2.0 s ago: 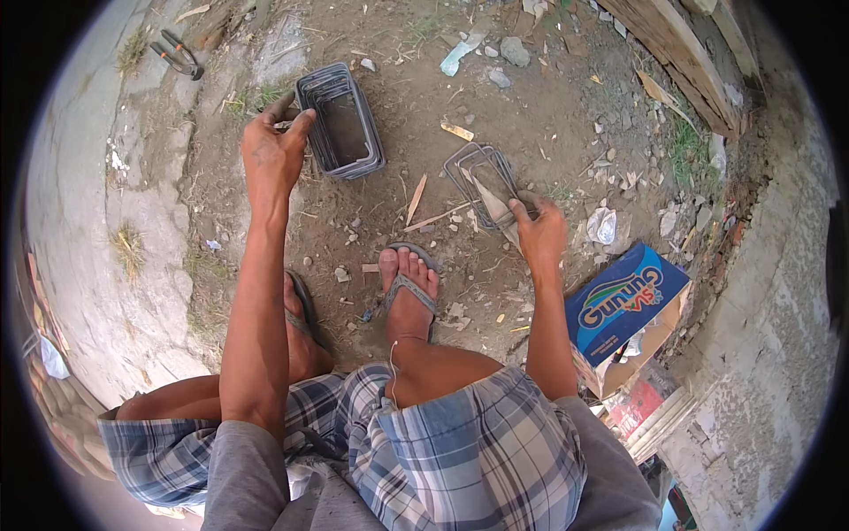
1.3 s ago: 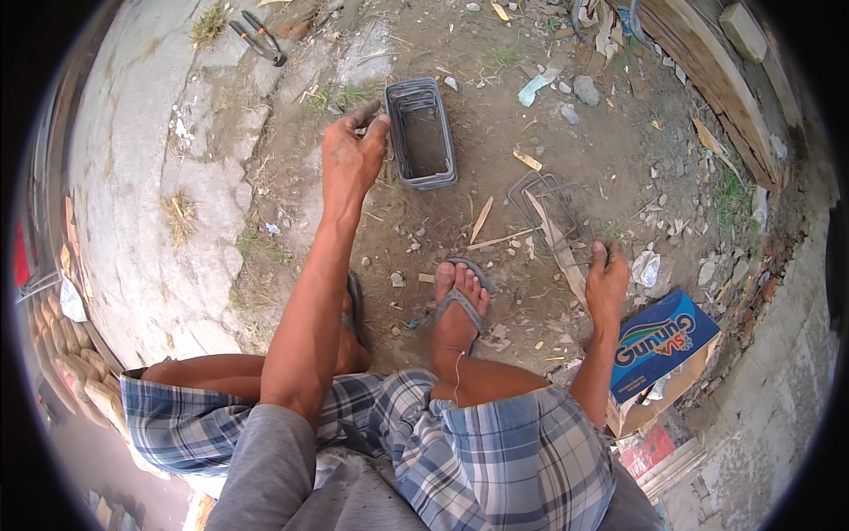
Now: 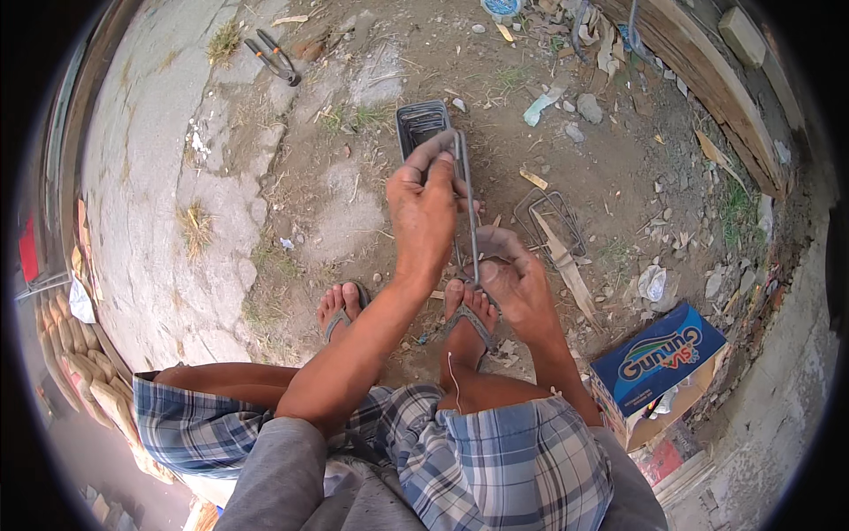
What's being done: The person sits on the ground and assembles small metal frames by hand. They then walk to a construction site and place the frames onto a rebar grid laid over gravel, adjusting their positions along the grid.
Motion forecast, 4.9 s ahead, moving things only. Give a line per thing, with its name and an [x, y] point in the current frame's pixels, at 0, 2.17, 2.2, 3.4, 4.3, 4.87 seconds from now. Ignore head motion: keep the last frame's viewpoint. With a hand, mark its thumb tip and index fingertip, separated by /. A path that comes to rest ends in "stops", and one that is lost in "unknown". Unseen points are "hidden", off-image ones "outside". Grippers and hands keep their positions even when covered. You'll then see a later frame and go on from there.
rectangular metal frame: [544, 220] [545, 223] [546, 223] [432, 165] [459, 139] [411, 153]
left hand: [453, 157]/[455, 143] [403, 112]/[396, 101] [403, 112]/[397, 101] [428, 108]/[419, 93] [448, 68]/[451, 67] [394, 96]/[405, 91]
right hand: [487, 260]/[474, 238] [555, 267]/[560, 262] [556, 266]/[561, 261] [453, 227]/[458, 204] [476, 178]/[470, 177] [435, 200]/[426, 205]

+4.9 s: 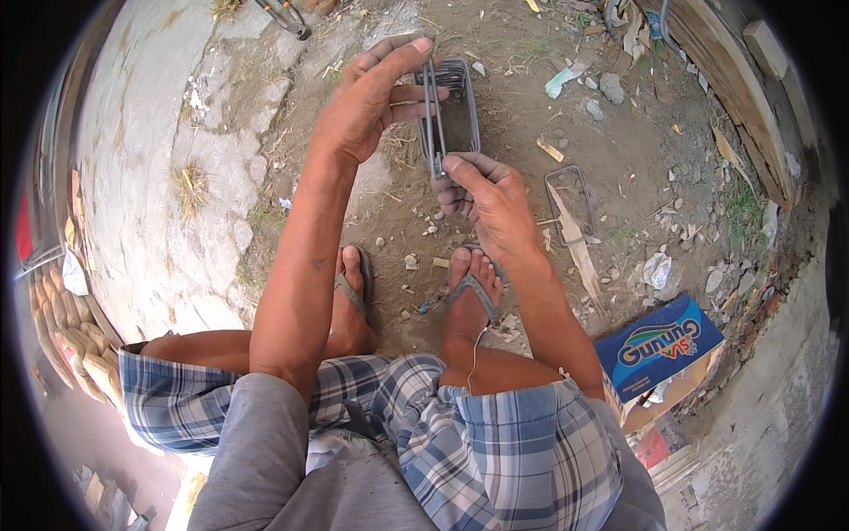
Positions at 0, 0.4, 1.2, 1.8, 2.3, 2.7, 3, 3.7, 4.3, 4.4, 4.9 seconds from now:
rectangular metal frame: [432, 109] [439, 109] [449, 107] [448, 109] hidden hidden hidden hidden hidden hidden hidden
rectangular metal frame: [570, 203] [570, 203] [570, 203] [570, 203] [570, 203] [576, 203] [587, 200] [545, 163] [550, 173] [565, 182] [509, 115]
left hand: [420, 46]/[429, 45] [431, 52]/[412, 52] [430, 45]/[436, 35] [416, 72]/[408, 59] [415, 77]/[402, 58] [441, 97]/[419, 70] [435, 100]/[416, 68] [434, 110]/[409, 72] [441, 111]/[416, 75] [436, 110]/[412, 72] [420, 96]/[410, 76]
right hand: [455, 160]/[443, 165] [458, 163]/[451, 165] [476, 160]/[469, 156] [479, 145]/[483, 153] [541, 173]/[538, 172] [565, 242]/[573, 239] [588, 231]/[594, 232] [569, 191]/[569, 173] [588, 176]/[579, 161] [591, 179]/[588, 162] [549, 140]/[538, 131]

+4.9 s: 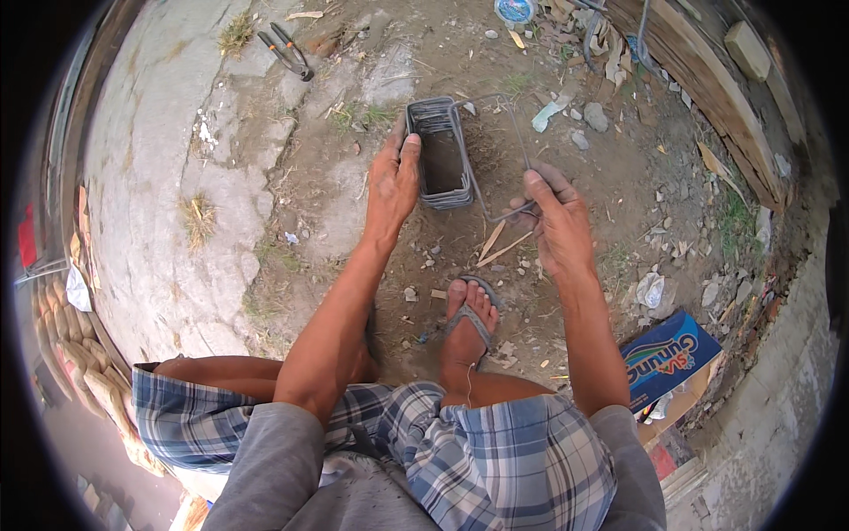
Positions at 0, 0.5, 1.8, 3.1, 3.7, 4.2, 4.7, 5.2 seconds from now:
stack of rectangular metal frames: [440, 153] [440, 153] [453, 157] [483, 171] [483, 171] [482, 173] [340, 222] hidden
rectangular metal frame: [494, 157] [442, 144] hidden hidden hidden hidden hidden hidden
left hand: [414, 139]/[405, 119] [425, 140]/[409, 115] [428, 157]/[437, 160] [487, 163]/[492, 166] [498, 165]/[503, 167] [506, 171]/[511, 172] [382, 197]/[417, 209] unknown
right hand: [533, 176]/[524, 167] [474, 159]/[472, 154] [424, 138]/[431, 156] [502, 157]/[508, 159] [519, 163]/[523, 163] [501, 188]/[504, 186] [538, 257]/[560, 208] outside

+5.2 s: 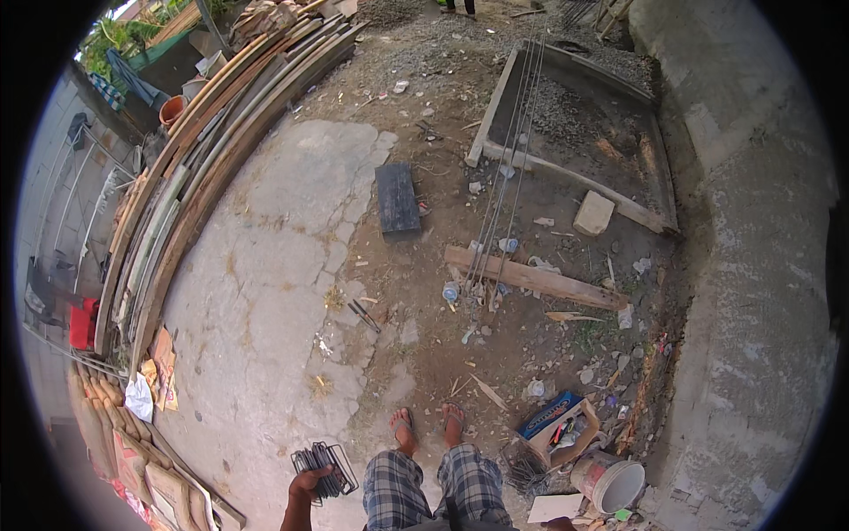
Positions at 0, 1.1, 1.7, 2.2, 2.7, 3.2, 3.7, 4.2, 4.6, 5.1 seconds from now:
stack of rectangular metal frames: [324, 471] [255, 468] [214, 379] [196, 307] [183, 247] [196, 170] [218, 164] [262, 89] [297, 57] [336, 34]
left hand: [330, 467]/[333, 466] [261, 436]/[264, 435] [221, 359]/[224, 361] [210, 293]/[213, 295] [190, 243]/[192, 246] [197, 171]/[198, 175] [222, 165]/[219, 175] [266, 89]/[265, 93] [302, 57]/[300, 61] [348, 42]/[346, 46]
right hand: [540, 516]/[544, 512] [454, 383]/[458, 379] [387, 299]/[391, 302] [368, 147]/[376, 146] [338, 275]/[343, 279] [341, 178]/[349, 184] [382, 141]/[388, 146] [362, 112]/[364, 120] [395, 103]/[396, 108] [467, 49]/[471, 55]

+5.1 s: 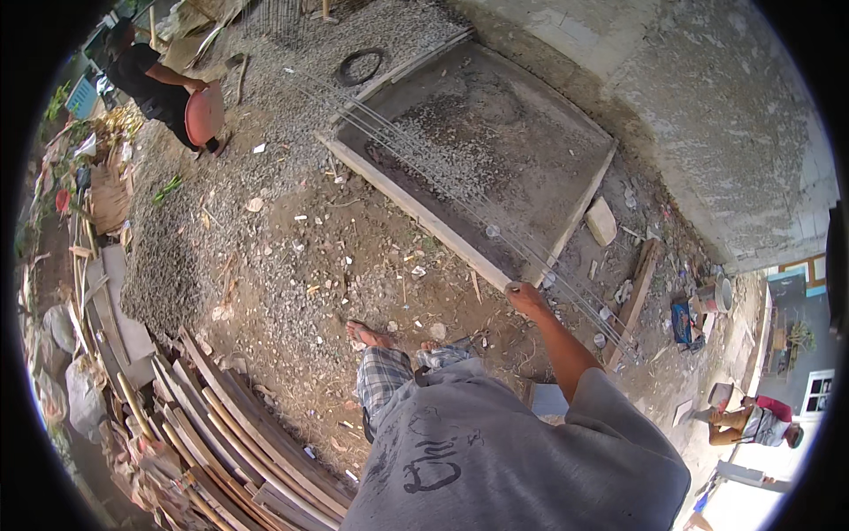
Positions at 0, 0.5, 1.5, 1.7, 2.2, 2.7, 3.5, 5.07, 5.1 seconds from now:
stack of rectangular metal frames: [327, 462] [267, 386] [202, 239] [196, 213] [189, 185] [196, 153] [200, 109] [228, 80] [226, 81]
left hand: [378, 455]/[380, 457] [269, 379]/[274, 383] [227, 268]/[229, 273] [203, 209]/[204, 213] [195, 180]/[195, 189] [205, 147]/[205, 156] [204, 108]/[204, 111] [227, 77]/[226, 81] [226, 78]/[225, 82]
right hand: [506, 292]/[507, 288] [439, 311]/[442, 310] [374, 130]/[380, 134] [360, 171]/[362, 176] [333, 149]/[335, 155] [328, 79]/[335, 84] [302, 140]/[303, 144] [310, 96]/[316, 98] [309, 97]/[316, 98]

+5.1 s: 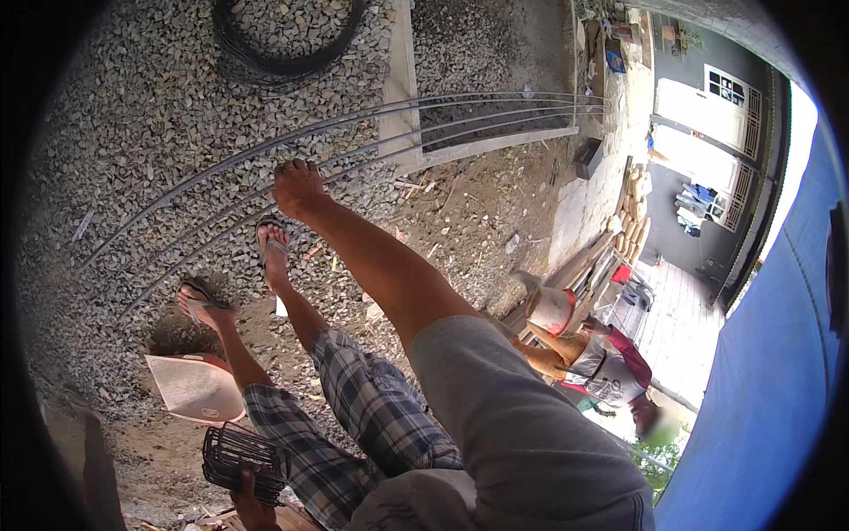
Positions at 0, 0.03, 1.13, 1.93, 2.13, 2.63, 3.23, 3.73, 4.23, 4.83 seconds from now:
stack of rectangular metal frames: [244, 463] [243, 464] [235, 453] [221, 454] [227, 439] [227, 451] [218, 459] [214, 439] [181, 422] [104, 352]
long steel rebar rod: [332, 158] [332, 159] [269, 189] [241, 203] stops
pair of long steel rebar rods: [325, 125] [325, 125] [325, 125] [325, 125] [247, 145] [256, 150] [252, 190] [209, 199] [198, 208] [196, 208]
left hand: [244, 470]/[243, 464] [241, 471]/[240, 465] [246, 463]/[243, 457] [231, 462]/[234, 456] [236, 450]/[241, 444] [234, 456]/[233, 447] [225, 456]/[226, 450] [226, 445]/[225, 439] [188, 425]/[189, 419] [106, 345]/[110, 341]
right hand: [275, 192]/[279, 177] [272, 195]/[275, 178] [266, 200]/[265, 190] [197, 222]/[192, 201] [187, 189]/[181, 166] [171, 200]/[176, 185] [173, 252]/[178, 227] [183, 219]/[194, 194] [179, 224]/[188, 199] [171, 221]/[187, 202]

